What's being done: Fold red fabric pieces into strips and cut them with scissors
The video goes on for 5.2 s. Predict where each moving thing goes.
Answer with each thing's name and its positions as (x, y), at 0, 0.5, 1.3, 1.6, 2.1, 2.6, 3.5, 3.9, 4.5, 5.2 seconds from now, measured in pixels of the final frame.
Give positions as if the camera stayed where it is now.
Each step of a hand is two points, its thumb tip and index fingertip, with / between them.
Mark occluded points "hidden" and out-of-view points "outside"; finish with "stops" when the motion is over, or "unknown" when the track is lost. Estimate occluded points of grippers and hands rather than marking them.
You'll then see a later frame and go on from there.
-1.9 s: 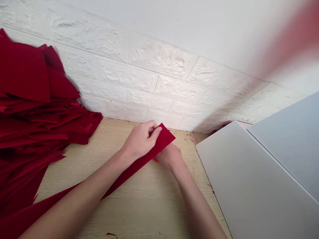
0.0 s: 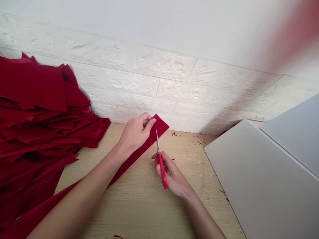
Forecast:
left hand: (155, 119)/(151, 128) (155, 120)/(151, 128) (156, 121)/(151, 129) (156, 122)/(152, 130) (156, 121)/(152, 128) (154, 120)/(151, 127) (156, 122)/(151, 130) (156, 123)/(151, 131) (159, 126)/(154, 133) (160, 127)/(154, 135)
right hand: (155, 162)/(154, 162) (155, 161)/(153, 162) (155, 161)/(155, 161) (155, 161)/(154, 161) (153, 160)/(155, 164) (152, 161)/(157, 165) (154, 156)/(159, 166) (155, 156)/(159, 167) (157, 153)/(160, 165) (158, 152)/(160, 165)

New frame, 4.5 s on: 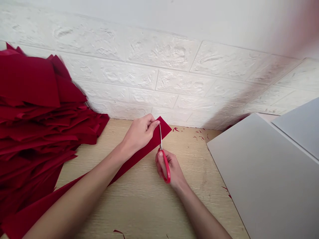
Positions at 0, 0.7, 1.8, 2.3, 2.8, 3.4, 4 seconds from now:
left hand: (158, 121)/(153, 129) (159, 123)/(153, 131) (160, 124)/(154, 132) (160, 124)/(154, 132) (162, 126)/(157, 134) (163, 128)/(158, 136) (164, 130)/(158, 138)

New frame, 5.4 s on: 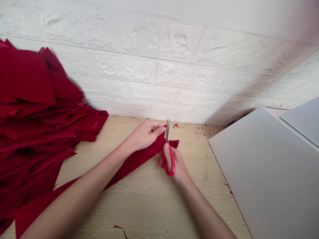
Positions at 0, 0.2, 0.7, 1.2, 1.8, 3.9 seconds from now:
red-handled scissors: (168, 147) (168, 147) (168, 148) (170, 146) (175, 145) (191, 136)
long red fabric strip: (117, 175) (117, 175) (119, 176) (118, 176) (118, 176) (134, 184)
left hand: (165, 128)/(158, 136) (165, 127)/(159, 135) (166, 129)/(158, 136) (167, 129)/(160, 137) (170, 124)/(167, 132) (144, 187)/(141, 189)
right hand: (164, 142)/(160, 157) (164, 143)/(161, 159) (162, 144)/(164, 160) (166, 142)/(163, 158) (171, 142)/(168, 156) (187, 133)/(181, 141)

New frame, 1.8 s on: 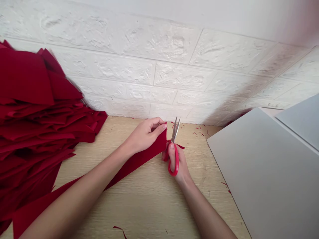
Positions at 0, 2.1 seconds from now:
red-handled scissors: (173, 145) (189, 136)
long red fabric strip: (117, 176) (133, 183)
left hand: (168, 124)/(165, 132) (143, 187)/(140, 189)
right hand: (170, 141)/(166, 156) (185, 132)/(180, 141)

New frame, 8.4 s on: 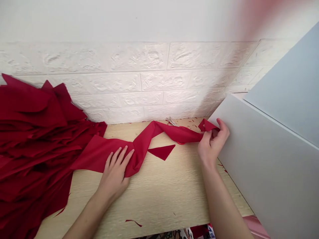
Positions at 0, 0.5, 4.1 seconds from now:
long red fabric strip: (141, 145) (145, 140) (125, 158)
left hand: (124, 169)/(132, 151) (118, 164)/(122, 145) (114, 145)/(122, 124)

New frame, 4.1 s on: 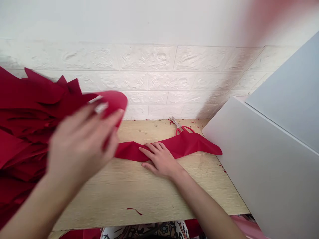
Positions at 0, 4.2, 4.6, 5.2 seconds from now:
long red fabric strip: (131, 151) (104, 162) (155, 153) (155, 151)
right hand: (141, 164)/(139, 149) (127, 175)/(119, 168) (130, 177)/(130, 176) (128, 177)/(134, 175)

